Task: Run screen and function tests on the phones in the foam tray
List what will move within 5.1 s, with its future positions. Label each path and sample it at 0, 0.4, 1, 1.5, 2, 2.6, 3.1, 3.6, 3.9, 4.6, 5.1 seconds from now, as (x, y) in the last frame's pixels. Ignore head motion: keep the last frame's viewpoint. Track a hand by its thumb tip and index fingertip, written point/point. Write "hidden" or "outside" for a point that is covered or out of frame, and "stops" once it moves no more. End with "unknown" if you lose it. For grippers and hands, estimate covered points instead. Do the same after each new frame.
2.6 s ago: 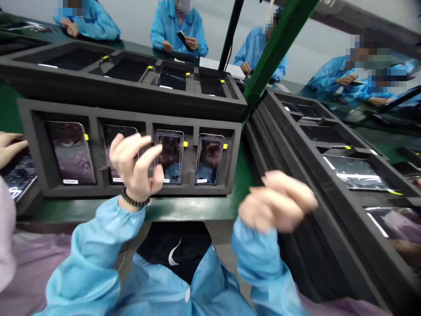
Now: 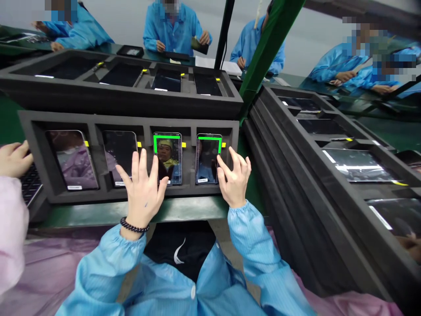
left hand: (166, 177)/(159, 155) (168, 196)/(161, 176) (148, 193)/(153, 188) (137, 200)/(138, 186) (137, 201)/(138, 188) (138, 201)/(139, 189) (138, 200)/(139, 187) (156, 177)/(158, 159) (182, 156)/(184, 137) (180, 152)/(184, 137) (178, 153)/(181, 134)
right hand: (220, 167)/(216, 157) (218, 185)/(215, 176) (218, 183)/(215, 187) (206, 193)/(200, 187) (216, 189)/(209, 185) (212, 163)/(207, 153) (199, 151)/(197, 143) (200, 150)/(197, 141) (200, 150)/(196, 140) (201, 148)/(196, 141) (202, 150)/(197, 137)

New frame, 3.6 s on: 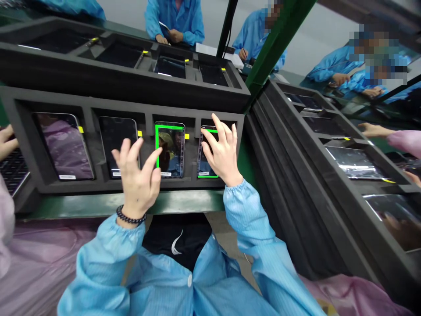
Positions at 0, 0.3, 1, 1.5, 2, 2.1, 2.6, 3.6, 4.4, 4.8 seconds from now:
left hand: (158, 169)/(161, 149) (185, 148)/(188, 129) (184, 144)/(187, 129) (182, 145)/(185, 125) (182, 156)/(187, 138) (181, 163)/(186, 146) (175, 187)/(182, 175) (175, 184)/(182, 178) (124, 185)/(129, 167) (120, 186)/(128, 169)
right hand: (204, 143)/(201, 133) (204, 142)/(200, 132) (205, 141)/(200, 133) (206, 143)/(201, 129) (203, 151)/(198, 140) (203, 157)/(198, 146) (202, 182)/(198, 176) (213, 175)/(206, 168) (201, 183)/(197, 180) (203, 181)/(198, 173)

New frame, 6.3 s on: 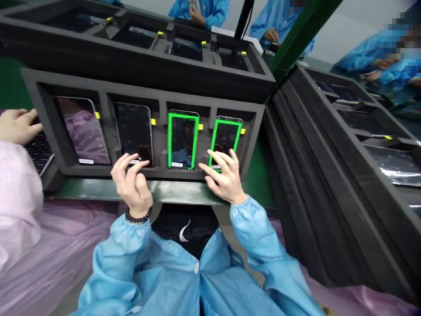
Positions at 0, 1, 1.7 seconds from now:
right hand: (205, 174)/(199, 165) (194, 170)/(196, 172) (215, 177)/(210, 172)

